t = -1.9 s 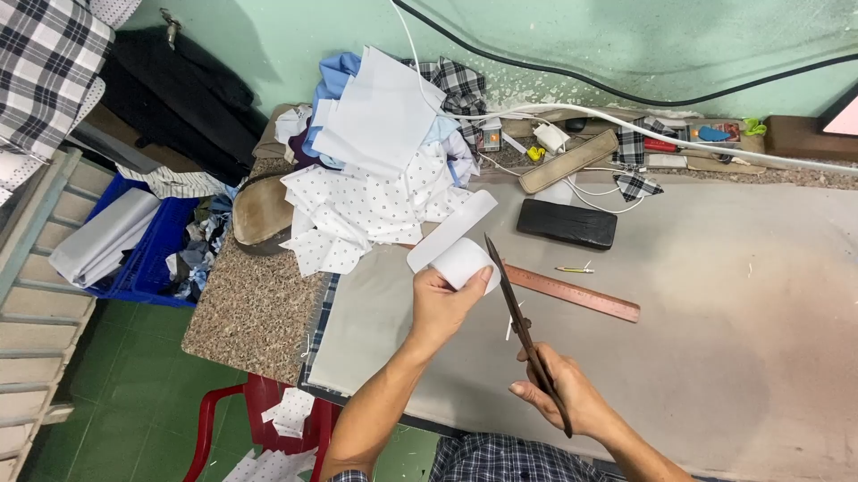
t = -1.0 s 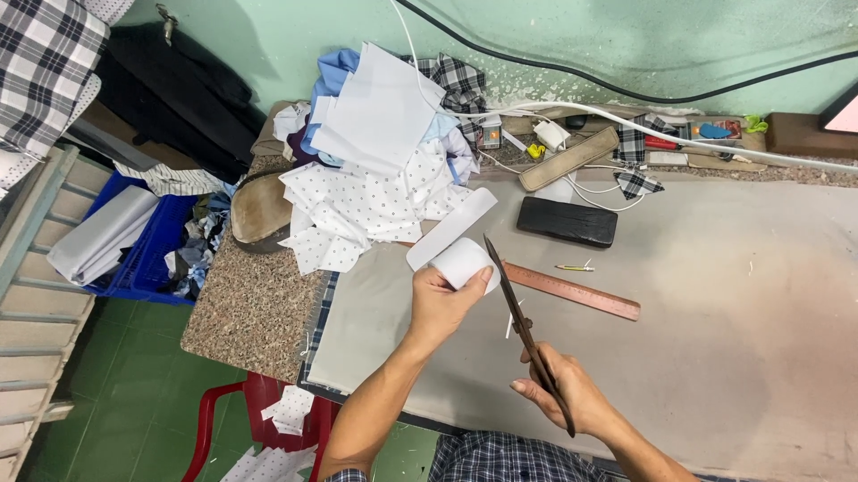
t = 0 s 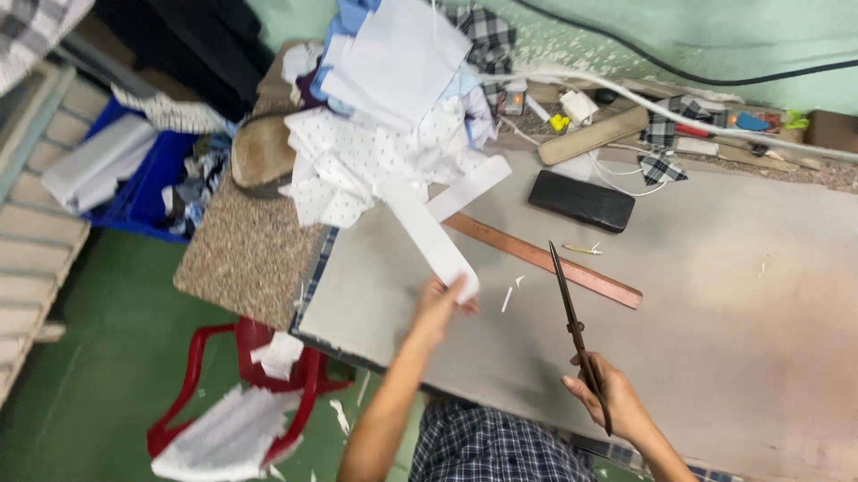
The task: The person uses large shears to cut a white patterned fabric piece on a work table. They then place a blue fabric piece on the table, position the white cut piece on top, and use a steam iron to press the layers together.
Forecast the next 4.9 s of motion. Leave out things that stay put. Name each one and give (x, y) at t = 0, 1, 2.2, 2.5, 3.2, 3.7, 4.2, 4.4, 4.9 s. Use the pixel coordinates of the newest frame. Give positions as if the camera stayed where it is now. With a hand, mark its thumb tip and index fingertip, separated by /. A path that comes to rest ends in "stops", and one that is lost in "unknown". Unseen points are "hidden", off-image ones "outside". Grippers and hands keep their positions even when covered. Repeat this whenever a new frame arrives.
large dark tailor's shears: (578, 337) (625, 445) (591, 417) (590, 415) (558, 379) (526, 337) (507, 256) (502, 242) (470, 218)
white collar-shaped strip: (432, 241) (460, 302) (461, 302) (462, 304) (470, 326) (416, 264) (428, 288) (420, 280) (399, 248)
left hand: (465, 276)/(470, 283) (497, 344)/(488, 315) (496, 344)/(489, 315) (498, 347)/(492, 319) (481, 299)/(464, 291) (412, 256)/(407, 269) (425, 270)/(417, 294) (423, 269)/(425, 280) (395, 219)/(394, 243)
right hand: (566, 378)/(573, 368) (647, 470)/outside (591, 459)/(607, 463) (593, 459)/(609, 462) (536, 426)/(554, 413) (498, 373)/(516, 363) (450, 310)/(478, 290) (441, 298)/(471, 279) (434, 282)/(451, 246)

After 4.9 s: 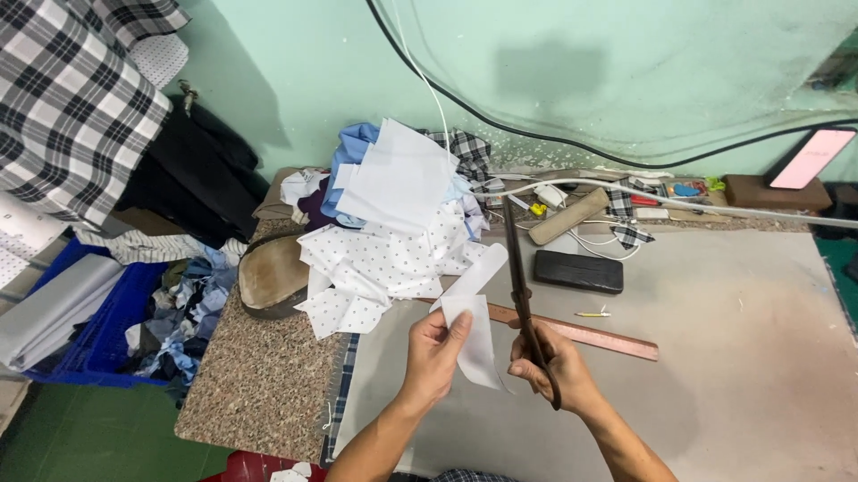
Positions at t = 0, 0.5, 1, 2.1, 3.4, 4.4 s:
large dark tailor's shears: (523, 301) (485, 355) (482, 370) (482, 375) (490, 441) outside
white collar-shaped strip: (473, 339) (447, 315) (441, 322) (438, 317) (425, 400) outside
left hand: (467, 313)/(466, 335) (438, 294)/(437, 319) (432, 300)/(437, 314) (433, 306)/(440, 313) (415, 395)/(426, 413) outside
right hand: (507, 365)/(509, 329) (485, 425)/(472, 383) (475, 431)/(475, 411) (475, 430)/(480, 407) outside/(497, 480) outside

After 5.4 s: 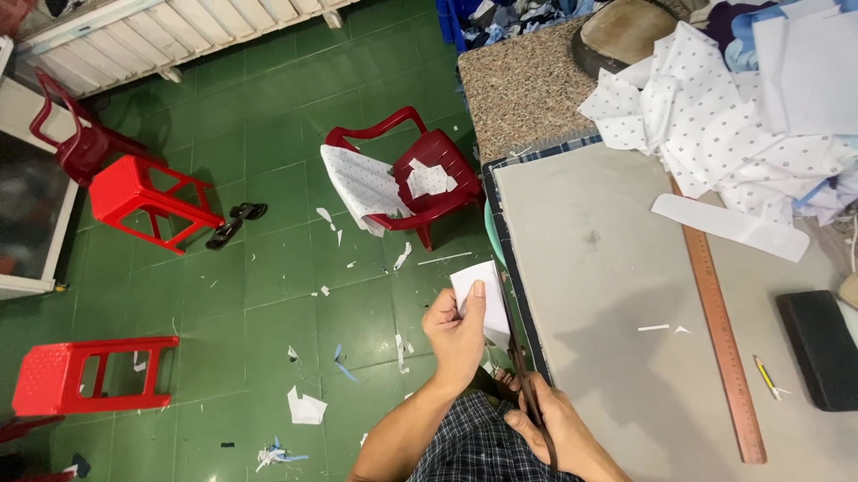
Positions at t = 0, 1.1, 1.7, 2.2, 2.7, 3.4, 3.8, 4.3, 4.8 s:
large dark tailor's shears: (519, 361) (508, 341) (514, 337) (518, 337) (517, 336) (519, 338) (520, 341) stops
white collar-shaped strip: (484, 299) (470, 282) (486, 298) (492, 297) (490, 297) (494, 300) (493, 303) (497, 307) (501, 306)
left hand: (478, 289)/(467, 322) (462, 270)/(455, 298) (484, 287)/(490, 299) (488, 288)/(472, 318) (487, 289)/(466, 320) (492, 294)/(474, 322) (492, 295)/(479, 322) (495, 299)/(480, 327) (499, 298)/(486, 322)
right hand: (505, 410)/(511, 396) (494, 389)/(501, 380) (499, 399)/(492, 362) (500, 396)/(497, 359) (497, 390)/(498, 360) (495, 391)/(505, 370) (500, 396)/(509, 375) stops

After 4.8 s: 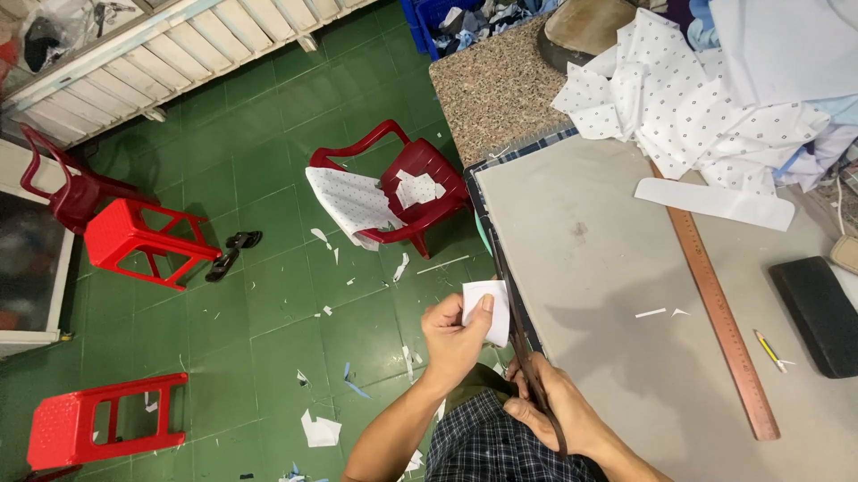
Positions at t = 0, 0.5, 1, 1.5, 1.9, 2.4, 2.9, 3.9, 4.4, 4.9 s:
large dark tailor's shears: (520, 344) (520, 341) (526, 341) (528, 339) (530, 336) stops
white collar-shaped strip: (491, 309) (488, 307) (489, 306) (488, 303) (492, 301) (496, 300) (495, 297) (490, 291) stops
left hand: (488, 301)/(478, 326) (486, 297)/(469, 326) (490, 296)/(470, 324) (491, 293)/(470, 320) (496, 290)/(466, 316) (501, 288)/(458, 307) (505, 287)/(467, 307) (504, 282)/(456, 288) (504, 283)/(457, 282) (502, 282)/(457, 277)
right hand: (501, 398)/(507, 382) (504, 396)/(510, 376) (509, 393)/(514, 376) (512, 390)/(519, 376) (516, 390)/(523, 376) (520, 389)/(529, 377) stops

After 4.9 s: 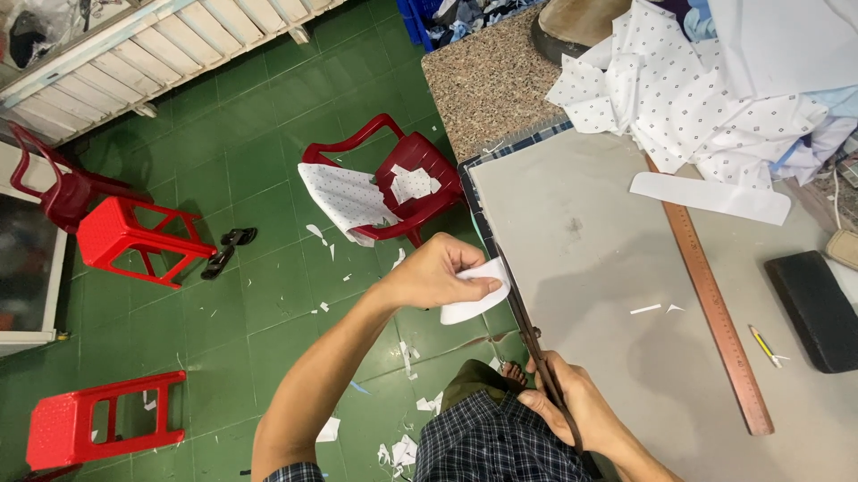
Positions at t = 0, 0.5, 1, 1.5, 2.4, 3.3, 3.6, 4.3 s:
large dark tailor's shears: (532, 337) (533, 338) (534, 338) (534, 337) (536, 331) (550, 337) (650, 368) outside
white collar-shaped strip: (479, 293) (480, 292) (481, 291) (482, 287) (487, 277) (503, 282) (598, 315) (732, 200)
left hand: (496, 284)/(450, 280) (498, 284)/(451, 279) (498, 284)/(452, 277) (501, 281)/(455, 276) (503, 276)/(469, 278) (515, 283)/(503, 288) (570, 257)/(592, 270) (683, 364)/(700, 306)
right hand: (519, 391)/(528, 379) (520, 391)/(528, 380) (519, 391)/(527, 380) (522, 391)/(529, 379) (525, 384)/(532, 374) (537, 388)/(546, 385) (614, 401)/(629, 393) outside

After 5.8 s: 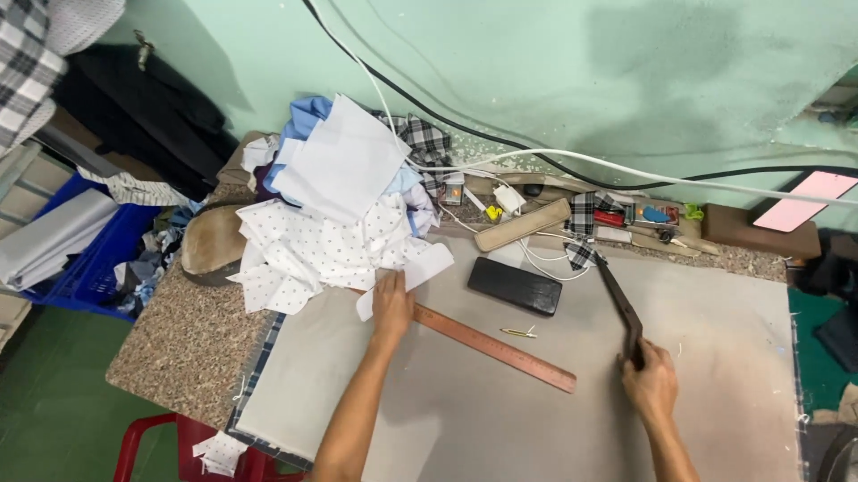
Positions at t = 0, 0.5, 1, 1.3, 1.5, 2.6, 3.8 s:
white collar-shaped strip: (413, 274) (433, 256) (466, 255) (466, 255) (466, 255) (472, 252) (534, 209)
white collar-shaped strip: (413, 276) (435, 259) (469, 251) (469, 251) (469, 251) (476, 248) (534, 209)
brown wooden ruler: (469, 336) (469, 336) (469, 336) (432, 334) (429, 330) (431, 306) (431, 306)
left hand: (409, 292)/(401, 269) (425, 252)/(428, 247) (479, 317)/(478, 307) (429, 355)/(420, 324) (427, 352)/(416, 321) (441, 261)/(449, 252) (359, 217)/(371, 214)

